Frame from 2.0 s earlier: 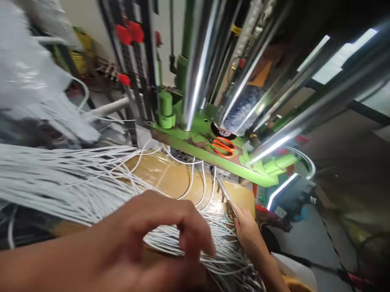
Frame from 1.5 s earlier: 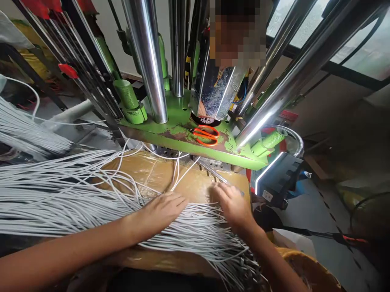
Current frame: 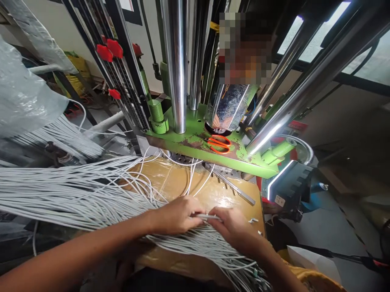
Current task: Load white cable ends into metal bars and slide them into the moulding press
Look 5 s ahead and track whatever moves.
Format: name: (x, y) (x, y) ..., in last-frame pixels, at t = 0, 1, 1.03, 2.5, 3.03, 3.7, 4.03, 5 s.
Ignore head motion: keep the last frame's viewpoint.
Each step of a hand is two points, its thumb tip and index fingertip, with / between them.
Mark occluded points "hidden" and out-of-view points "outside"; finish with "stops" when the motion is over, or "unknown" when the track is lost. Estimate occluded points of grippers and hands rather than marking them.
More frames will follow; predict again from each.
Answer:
metal bar with brass pins: (234, 187) (234, 187) (234, 187) (223, 205) stops
bunch of white cables with green connectors: (204, 217) (190, 257) (191, 252) (203, 239) (202, 228) (198, 215) (202, 220) (203, 219)
left hand: (198, 221)/(199, 225) (215, 245)/(210, 253) (215, 242)/(211, 249) (212, 238)/(217, 239) (213, 226)/(213, 230) (213, 214)/(214, 216) (207, 219)/(218, 221) (206, 217)/(217, 218)
right hand: (212, 219)/(211, 226) (215, 227)/(204, 211) (216, 224)/(205, 210) (220, 230)/(221, 205) (213, 232)/(222, 207) stops

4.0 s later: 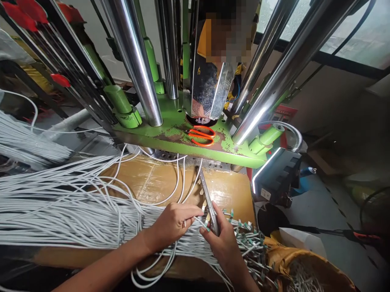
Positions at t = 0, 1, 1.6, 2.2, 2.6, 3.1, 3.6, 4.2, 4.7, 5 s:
metal bar with brass pins: (209, 203) (209, 201) (210, 201) (210, 202) (210, 200) (210, 201) (216, 204) (221, 207) (222, 204) (222, 203)
bunch of white cables with green connectors: (187, 220) (188, 219) (183, 204) (184, 207) (184, 208) (183, 207) (180, 210) (199, 207) (195, 201) (195, 200)
left hand: (193, 217)/(205, 218) (192, 216)/(203, 215) (196, 195)/(198, 185) (198, 197)/(202, 198) (196, 199)/(204, 200) (191, 197)/(192, 185) (166, 194)/(162, 190) (215, 188)/(209, 189) (206, 192)/(208, 192) (205, 193)/(208, 196)
right hand: (203, 228)/(211, 203) (203, 228)/(211, 203) (203, 225)/(210, 200) (204, 227)/(211, 202) (204, 226)/(211, 202) (203, 225)/(211, 201) (211, 230)/(217, 204) (216, 234)/(221, 207) stops

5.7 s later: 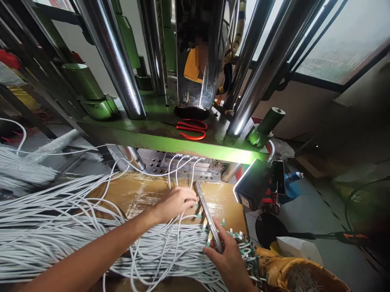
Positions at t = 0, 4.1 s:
bunch of white cables with green connectors: (185, 214) (189, 224)
left hand: (196, 194)/(200, 194) (132, 179)/(134, 174)
right hand: (208, 249)/(211, 218) (219, 249)/(215, 231)

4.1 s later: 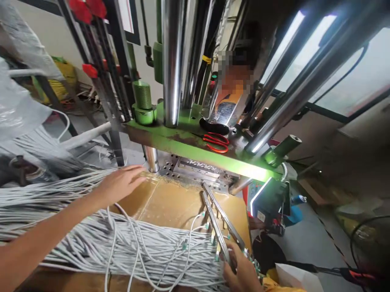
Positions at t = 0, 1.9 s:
bunch of white cables with green connectors: (194, 230) (187, 183)
left hand: (150, 178)/(151, 173) (195, 166)/(194, 169)
right hand: (223, 260)/(219, 241) (214, 171)/(209, 169)

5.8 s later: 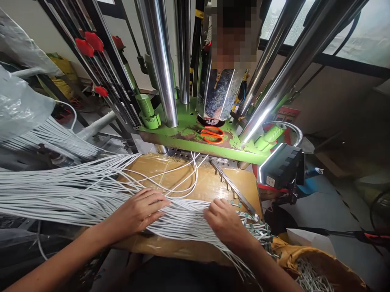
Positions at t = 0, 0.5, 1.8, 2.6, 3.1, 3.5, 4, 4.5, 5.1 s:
metal bar with brass pins: (233, 188) (233, 188) (233, 188) (233, 188) (229, 174) (219, 182) (214, 189) (214, 190) (215, 194)
bunch of white cables with green connectors: hidden hidden (193, 231) (196, 226) (188, 205) (194, 218) (202, 223) (203, 220) (192, 202)
left hand: (162, 210)/(172, 203) (189, 213)/(193, 206) (195, 236)/(193, 246) (204, 231)/(199, 247) (202, 205)/(201, 206) (201, 217)/(210, 219) (201, 223)/(215, 221) (200, 221)/(215, 221) (203, 200)/(201, 203)
right hand: (209, 217)/(210, 219) (240, 208)/(239, 211) (207, 224)/(207, 222) (217, 232)/(215, 200) (241, 183)/(235, 175) (230, 204)/(222, 196) (216, 216)/(214, 195) (216, 216)/(215, 196) (211, 219)/(214, 198)

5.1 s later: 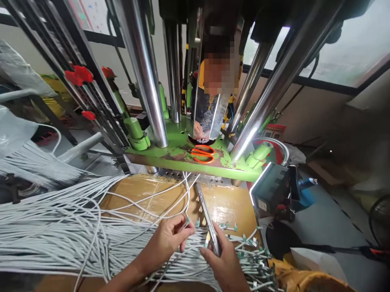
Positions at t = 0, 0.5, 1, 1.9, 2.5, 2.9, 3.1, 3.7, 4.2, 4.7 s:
metal bar with brass pins: (208, 219) (208, 216) (209, 215) (209, 217) (210, 215) (217, 218) stops
bunch of white cables with green connectors: (183, 230) (190, 235) (190, 231) (189, 221) (189, 216) (191, 216) (193, 217) stops
left hand: (195, 227)/(194, 229) (191, 232)/(205, 230) (195, 229)/(206, 230) (193, 217)/(200, 220) (198, 211)/(198, 217) (195, 205)/(195, 204) (199, 209)/(205, 209) (197, 208)/(205, 209) (197, 209)/(205, 208) (198, 205)/(207, 203)
right hand: (205, 249)/(209, 221) (205, 252)/(207, 222) (206, 249)/(204, 225) (206, 249)/(206, 220) (208, 246)/(207, 219) (217, 249)/(216, 223) (216, 250)/(215, 224) (216, 250)/(214, 223) (216, 252)/(215, 222) (216, 256)/(214, 223)

